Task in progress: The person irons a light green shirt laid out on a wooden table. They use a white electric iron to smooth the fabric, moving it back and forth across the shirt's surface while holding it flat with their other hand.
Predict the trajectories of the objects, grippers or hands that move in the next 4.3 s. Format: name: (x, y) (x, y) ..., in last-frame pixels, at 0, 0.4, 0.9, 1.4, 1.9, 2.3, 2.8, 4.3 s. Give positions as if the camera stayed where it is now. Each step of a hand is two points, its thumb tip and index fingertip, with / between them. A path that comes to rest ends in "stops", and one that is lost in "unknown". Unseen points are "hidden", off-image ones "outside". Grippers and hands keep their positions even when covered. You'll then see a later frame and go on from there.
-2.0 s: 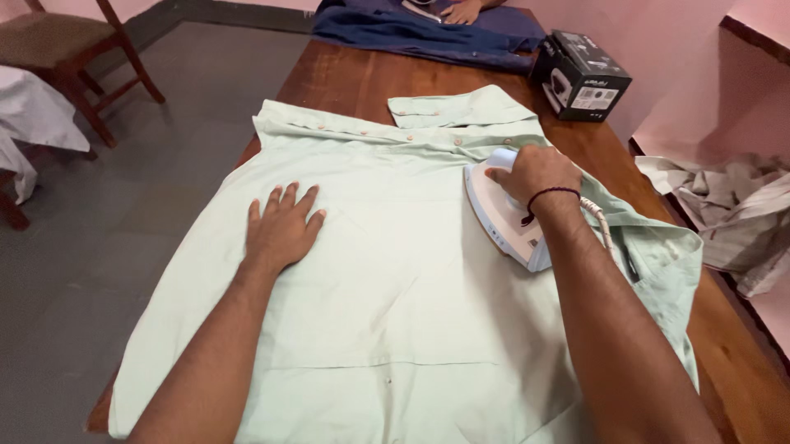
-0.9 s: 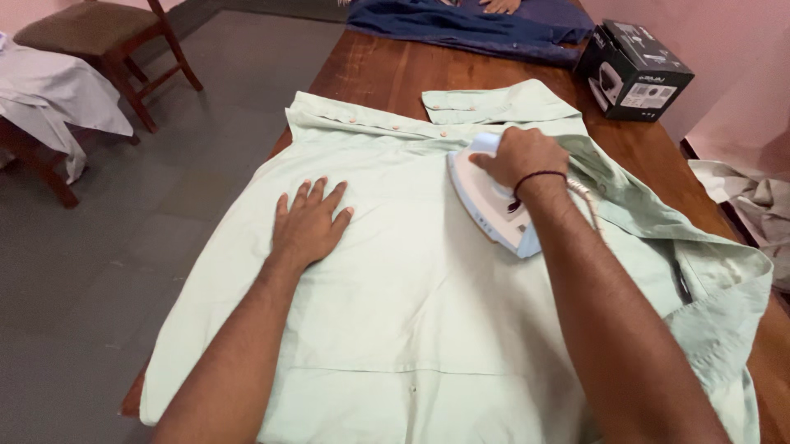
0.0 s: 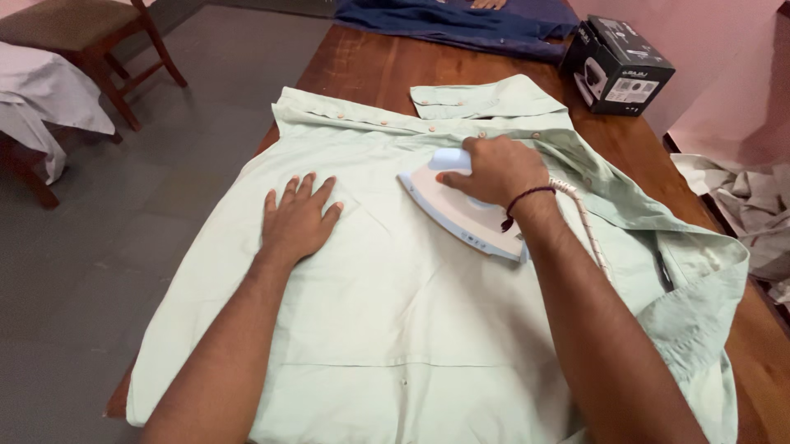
white and light blue electric iron: (469, 207) (485, 209) (546, 218) (561, 214) (551, 234) (514, 267) (530, 235) (542, 215)
left hand: (338, 206)/(330, 178) (337, 206)/(329, 178) (338, 204)/(330, 177) (339, 203)/(330, 175) (337, 203)/(328, 176) (337, 202)/(328, 175) (336, 204)/(323, 174) (380, 191)/(384, 165)
right hand: (440, 181)/(470, 165) (459, 175)/(496, 163) (524, 179)/(567, 177) (536, 172)/(578, 172) (525, 199)/(561, 187) (490, 248)/(514, 226) (502, 200)/(541, 190) (518, 176)/(556, 171)

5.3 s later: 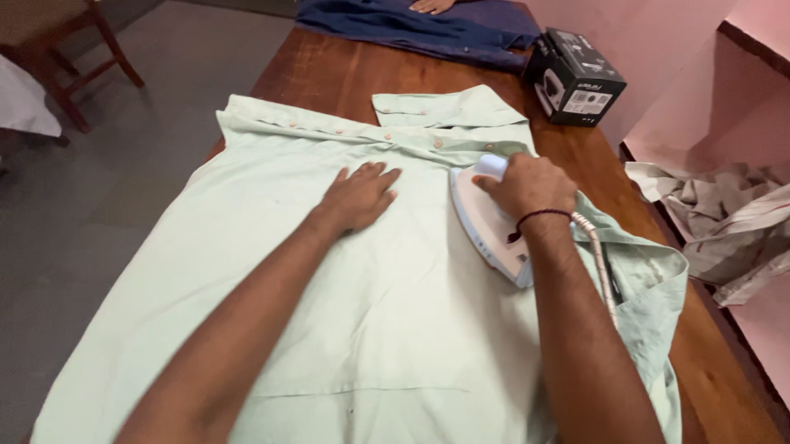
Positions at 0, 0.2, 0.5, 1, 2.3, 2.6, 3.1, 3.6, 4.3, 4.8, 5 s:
white and light blue electric iron: (496, 221) (497, 224) (503, 230) (516, 235) (397, 227) (395, 227) (450, 214) (392, 238) (426, 221) (384, 217) (358, 213)
left hand: (392, 194)/(395, 170) (330, 221)/(328, 190) (263, 225)/(250, 190) (316, 210)/(308, 178) (276, 223)/(261, 193) (320, 193)/(330, 174) (315, 184)/(308, 157) (298, 186)/(288, 158) (243, 222)/(236, 191) (245, 218)/(238, 188) (248, 216)/(240, 186)
right hand: (472, 183)/(510, 178) (475, 186)/(513, 178) (483, 194)/(522, 183) (494, 199)/(535, 191) (367, 195)/(404, 178) (366, 198)/(404, 175) (428, 181)/(465, 173) (359, 208)/(394, 190) (398, 187)/(438, 179) (355, 186)/(391, 172) (328, 182)/(364, 170)

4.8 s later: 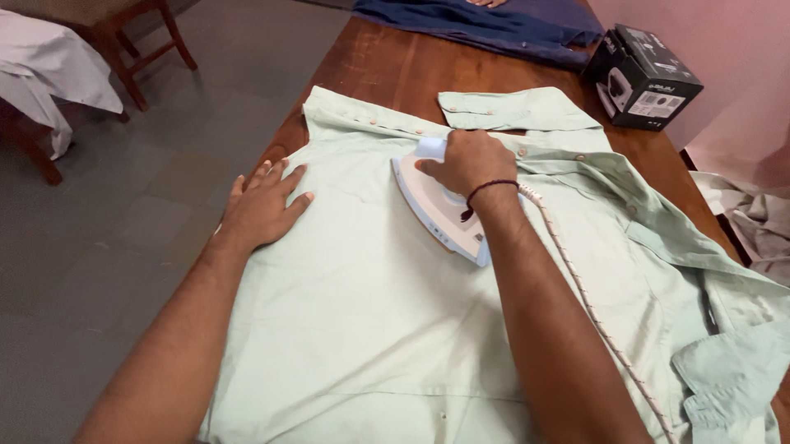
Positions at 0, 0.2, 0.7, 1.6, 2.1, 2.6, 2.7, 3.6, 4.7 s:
white and light blue electric iron: (444, 202) (419, 197) (389, 188) (390, 188) (381, 194) (382, 181) (380, 181) (358, 179) (346, 187)
left hand: (310, 196)/(302, 167) (312, 195)/(304, 165) (306, 189)/(295, 161) (305, 161)/(311, 143) (286, 157)/(290, 134) (289, 227)/(287, 193) (289, 225)/(286, 193) (271, 212)/(267, 182) (253, 210)/(235, 169)
right hand: (419, 169)/(453, 158) (393, 165)/(427, 155) (358, 157)/(391, 144) (357, 159)/(395, 150) (350, 172)/(380, 147) (350, 152)/(384, 139) (347, 153)/(379, 137) (320, 152)/(355, 135) (314, 170)/(339, 143)

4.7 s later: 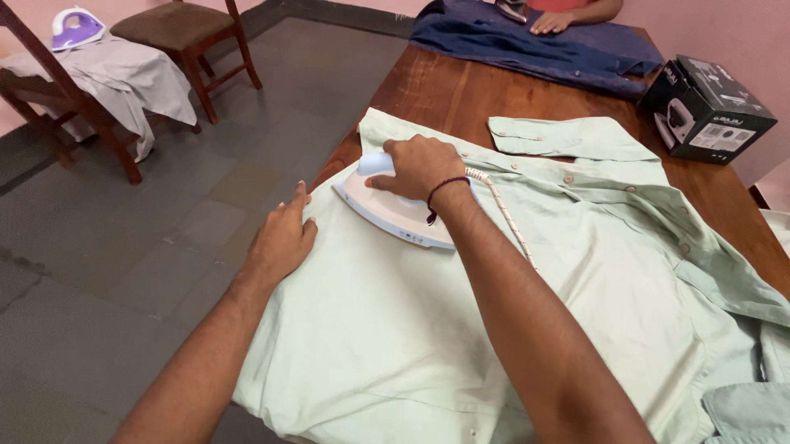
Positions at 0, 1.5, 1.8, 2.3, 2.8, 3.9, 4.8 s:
white and light blue electric iron: (397, 205) (464, 224) (455, 240) (465, 250) (519, 236) (440, 276) (418, 272)
left hand: (310, 221)/(297, 182) (323, 227)/(328, 211) (323, 223)/(324, 210) (367, 220)/(363, 190) (361, 221)/(356, 190) (325, 205)/(334, 188) (336, 209)/(344, 191)
right hand: (370, 187)/(394, 163) (432, 191)/(468, 182) (428, 217)/(454, 192) (439, 228)/(467, 206) (496, 208)/(526, 193) (407, 256)/(437, 229) (394, 262)/(411, 228)

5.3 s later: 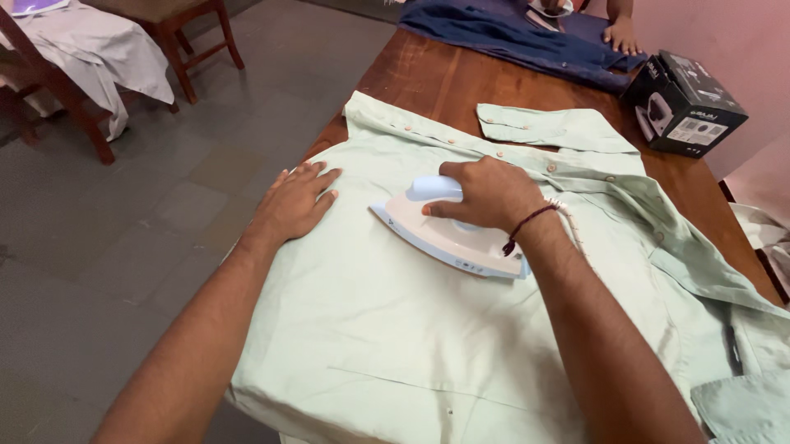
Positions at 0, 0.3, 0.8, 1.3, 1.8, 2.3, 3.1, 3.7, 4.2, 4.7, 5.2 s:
white and light blue electric iron: (449, 229) (452, 248) (447, 321) (463, 301) (520, 249) (500, 326) (551, 269) (557, 275) (548, 304) (546, 282) (584, 272)
left hand: (333, 192)/(336, 169) (333, 193)/(336, 169) (330, 192)/(335, 168) (330, 190)/(332, 167) (347, 196)/(352, 169) (377, 206)/(374, 178) (357, 203)/(351, 174) stops
right hand: (426, 214)/(444, 189) (433, 236)/(448, 208) (428, 322)/(443, 281) (436, 294)/(457, 260) (497, 230)/(522, 200) (498, 333)/(505, 297) (525, 238)/(547, 215) (532, 248)/(549, 218) (523, 302)/(528, 259) (520, 255)/(537, 228) (560, 222)/(600, 218)

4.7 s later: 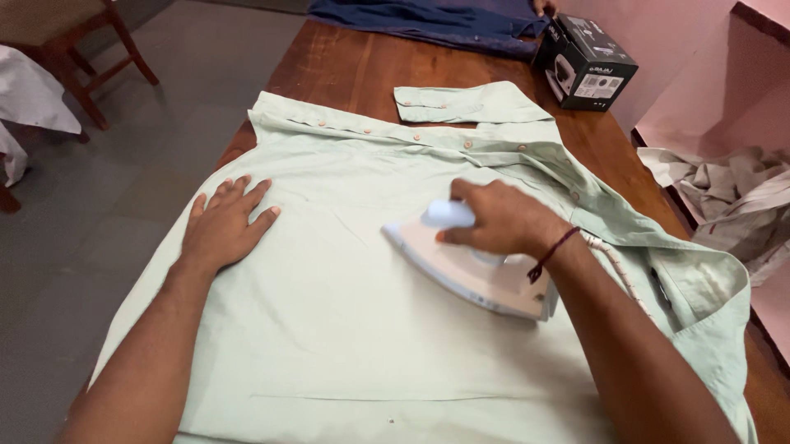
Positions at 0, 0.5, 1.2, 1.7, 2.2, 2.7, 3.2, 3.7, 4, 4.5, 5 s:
white and light blue electric iron: (472, 261) (507, 245) (553, 256) (561, 248) (534, 276) (478, 282) (549, 278) (575, 271) (534, 253) (402, 246) (477, 230)
right hand: (442, 240)/(457, 210) (478, 200)/(515, 191) (529, 208)/(567, 197) (539, 200)/(577, 193) (511, 224)/(549, 209) (452, 236)/(489, 220) (525, 228)/(566, 218) (550, 219)/(591, 215) (506, 204)/(546, 192) (369, 202)/(403, 185) (450, 185)/(487, 169)

